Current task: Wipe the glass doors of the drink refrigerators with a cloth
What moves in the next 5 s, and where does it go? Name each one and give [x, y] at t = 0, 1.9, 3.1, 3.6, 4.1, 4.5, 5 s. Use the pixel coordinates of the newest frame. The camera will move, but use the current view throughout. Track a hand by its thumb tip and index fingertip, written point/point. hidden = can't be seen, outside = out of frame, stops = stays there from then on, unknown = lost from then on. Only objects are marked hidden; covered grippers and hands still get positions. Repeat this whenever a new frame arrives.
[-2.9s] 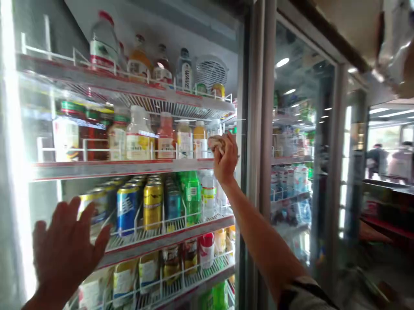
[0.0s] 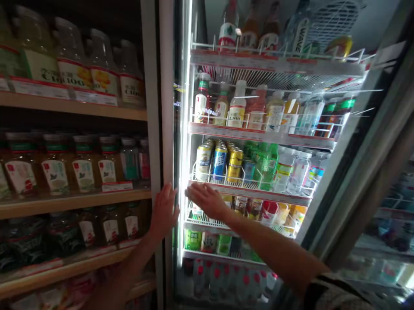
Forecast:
crumpled beige cloth: [190, 191] [255, 146] [225, 86] [293, 58] [243, 59] [236, 91] [227, 113]
left hand: [176, 205]/[177, 189] [263, 150]/[254, 145] [252, 80]/[246, 60] [320, 66]/[327, 41] [276, 57]/[273, 29] [255, 98]/[260, 78] [248, 118]/[248, 98]
right hand: [199, 197]/[188, 191] [256, 164]/[253, 145] [314, 154]/[327, 136] [336, 141]/[356, 120] [342, 133]/[364, 114] [335, 132]/[355, 120] [327, 133]/[347, 121]

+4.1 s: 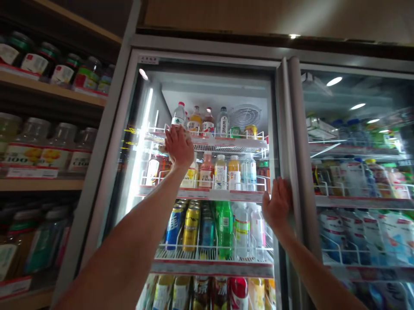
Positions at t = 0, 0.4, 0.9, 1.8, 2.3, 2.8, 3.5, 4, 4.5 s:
crumpled beige cloth: [175, 143] [170, 164] [163, 181] [185, 197] [137, 206] [135, 225] [173, 245] [165, 246] [174, 243]
left hand: [198, 141]/[194, 127] [187, 168]/[189, 154] [183, 184]/[180, 168] [192, 205]/[196, 190] [166, 206]/[163, 191] [162, 229]/[165, 213] [177, 256]/[188, 241] [173, 261]/[184, 251] [187, 262]/[200, 254]
right hand: [264, 192]/[272, 177] [259, 191]/[271, 180] [253, 193]/[265, 181] [249, 196]/[260, 183] [249, 197]/[260, 183] [250, 199]/[260, 184] [250, 206]/[259, 192] [250, 207]/[257, 191] [252, 217]/[255, 200]

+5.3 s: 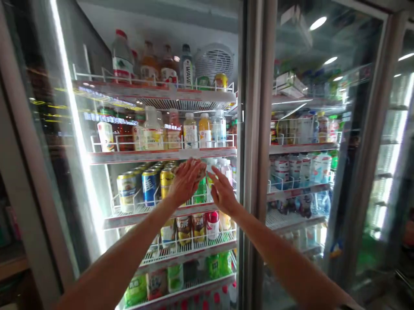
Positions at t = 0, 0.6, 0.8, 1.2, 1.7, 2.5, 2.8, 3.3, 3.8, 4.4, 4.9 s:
crumpled beige cloth: [193, 169] [214, 161] [220, 215] [209, 184] [177, 194] [121, 195] [95, 246] [150, 207] [186, 191] [224, 175] [237, 168]
left hand: [197, 184]/[203, 168] [153, 212]/[141, 196] [149, 225]/[142, 210] [138, 236]/[136, 223] [126, 249]/[128, 233] [78, 259]/[80, 235] [69, 259]/[75, 233] [104, 243]/[100, 225] [128, 234]/[114, 217] [129, 235]/[116, 214] [128, 234]/[115, 219]
right hand: [213, 184]/[207, 170] [211, 171]/[208, 158] [219, 215]/[217, 203] [206, 197]/[204, 183] [179, 209]/[168, 199] [125, 214]/[113, 207] [100, 248]/[86, 244] [151, 221]/[140, 213] [191, 201]/[183, 188] [225, 188]/[225, 174] [233, 177]/[235, 164]

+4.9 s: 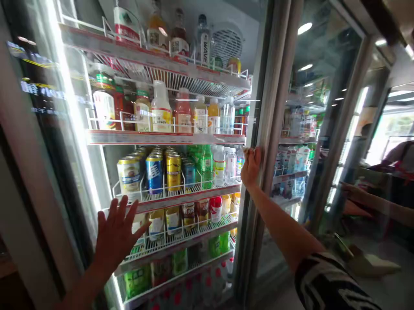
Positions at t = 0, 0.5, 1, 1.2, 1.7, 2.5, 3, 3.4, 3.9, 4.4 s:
crumpled beige cloth: [250, 153] [248, 149] [231, 142] [184, 199] [165, 217] [162, 208] [175, 213] [191, 190] [237, 170] [192, 172]
right hand: [246, 162]/[248, 150] [245, 154]/[248, 143] [226, 155]/[225, 140] [195, 197]/[181, 188] [170, 217]/[153, 216] [171, 213]/[157, 206] [177, 214]/[166, 209] [197, 193]/[185, 185] [238, 173]/[236, 161] [203, 172]/[193, 162]

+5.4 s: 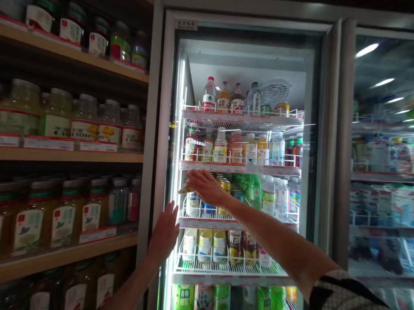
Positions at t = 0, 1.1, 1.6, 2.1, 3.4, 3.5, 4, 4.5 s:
crumpled beige cloth: [189, 185] [229, 215] [288, 191] [298, 192] [204, 155] [197, 152] [205, 156] [199, 144]
left hand: [177, 224]/[178, 207] [194, 248]/[202, 229] [241, 241]/[248, 224] [245, 254]/[251, 235] unknown
right hand: [195, 187]/[184, 180] [236, 223]/[225, 214] [294, 203]/[287, 189] [302, 206]/[297, 191] [270, 182]/[265, 168] [271, 182]/[265, 172] [268, 179]/[265, 169] [285, 171]/[282, 160]

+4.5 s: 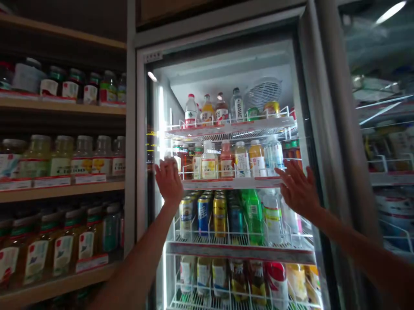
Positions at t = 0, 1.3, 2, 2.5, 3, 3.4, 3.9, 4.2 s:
crumpled beige cloth: [169, 166] [284, 134] [206, 150] [188, 162] [167, 168] [236, 178] [238, 197] [254, 214]
left hand: [189, 172]/[188, 157] [275, 146]/[284, 131] [216, 156]/[216, 143] [201, 168]/[200, 154] [186, 176]/[182, 163] [232, 193]/[237, 178] [234, 212]/[241, 197] [241, 229]/[250, 215]
right hand: [276, 185]/[270, 171] [293, 178]/[298, 161] [289, 178]/[296, 160] [287, 179]/[288, 162] [286, 179]/[288, 162] [288, 179]/[288, 162] [289, 179]/[288, 162] [277, 194]/[281, 175]

